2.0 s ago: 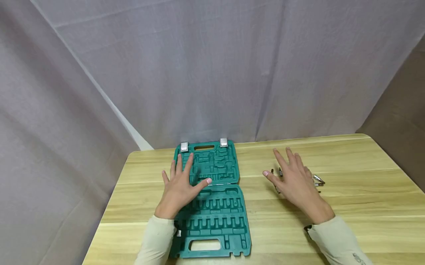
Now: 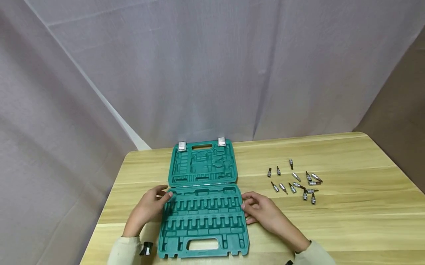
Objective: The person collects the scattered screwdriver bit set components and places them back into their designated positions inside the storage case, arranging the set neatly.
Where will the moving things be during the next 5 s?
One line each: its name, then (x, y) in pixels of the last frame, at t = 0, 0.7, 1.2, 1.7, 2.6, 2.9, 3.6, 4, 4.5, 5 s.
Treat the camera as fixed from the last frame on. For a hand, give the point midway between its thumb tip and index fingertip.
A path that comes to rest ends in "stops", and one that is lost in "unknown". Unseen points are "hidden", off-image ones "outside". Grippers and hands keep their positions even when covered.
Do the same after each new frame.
left hand: (178, 189) (175, 194) (175, 194) (175, 195) (176, 194) (177, 194) (176, 194) (176, 194) (177, 179) (178, 180)

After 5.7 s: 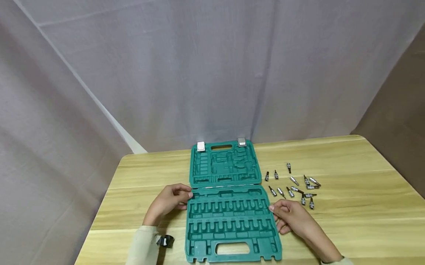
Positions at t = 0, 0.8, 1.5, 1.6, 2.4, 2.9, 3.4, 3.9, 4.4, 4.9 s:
silver socket with dark bit: (281, 192) (281, 192) (281, 192) (281, 192) (279, 190) (273, 195) (269, 203) (266, 205) stops
right hand: (276, 210) (277, 208) (289, 185) (288, 184) (283, 188) (277, 189) (274, 198) (272, 199) stops

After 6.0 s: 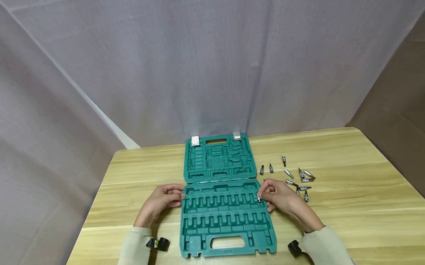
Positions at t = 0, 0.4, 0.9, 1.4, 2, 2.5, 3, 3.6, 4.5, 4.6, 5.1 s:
silver socket with dark bit: (265, 184) (265, 184) (267, 192) (266, 193) (268, 182) (269, 187) (260, 203) (256, 214) (256, 219) stops
right hand: (264, 194) (272, 187) (277, 189) (273, 194) (276, 180) (273, 180) (265, 197) (259, 208) (262, 215) stops

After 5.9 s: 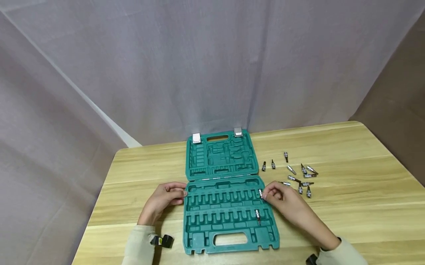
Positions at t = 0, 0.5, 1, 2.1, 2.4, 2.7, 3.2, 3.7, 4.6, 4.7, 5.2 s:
silver socket with dark bit: (286, 183) (283, 184) (284, 184) (284, 180) (277, 181) (267, 184) (253, 193) (247, 195) stops
right hand: (269, 194) (292, 181) (295, 185) (290, 176) (283, 176) (272, 176) (257, 186) (253, 190) stops

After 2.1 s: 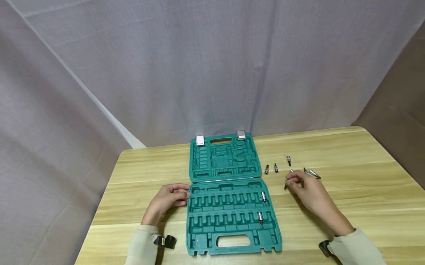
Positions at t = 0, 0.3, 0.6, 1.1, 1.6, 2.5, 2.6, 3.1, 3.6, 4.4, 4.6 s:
silver socket with dark bit: (287, 183) (280, 184) (270, 186) (256, 195) (250, 197) stops
right hand: (293, 179) (286, 179) (275, 179) (260, 188) (256, 192) (255, 193) (256, 194) (257, 194) (257, 192) (279, 170) (291, 166)

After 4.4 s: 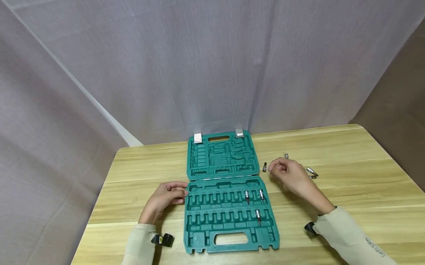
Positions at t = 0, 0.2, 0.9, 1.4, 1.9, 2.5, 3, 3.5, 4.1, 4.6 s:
silver socket with dark bit: hidden hidden (288, 171) (289, 170) (280, 172) (265, 188) (259, 201) (254, 210) (250, 215) (250, 216)
right hand: (277, 168) (289, 163) (293, 168) (296, 164) (285, 166) (269, 183) (263, 196) (257, 206) (253, 210) (255, 212)

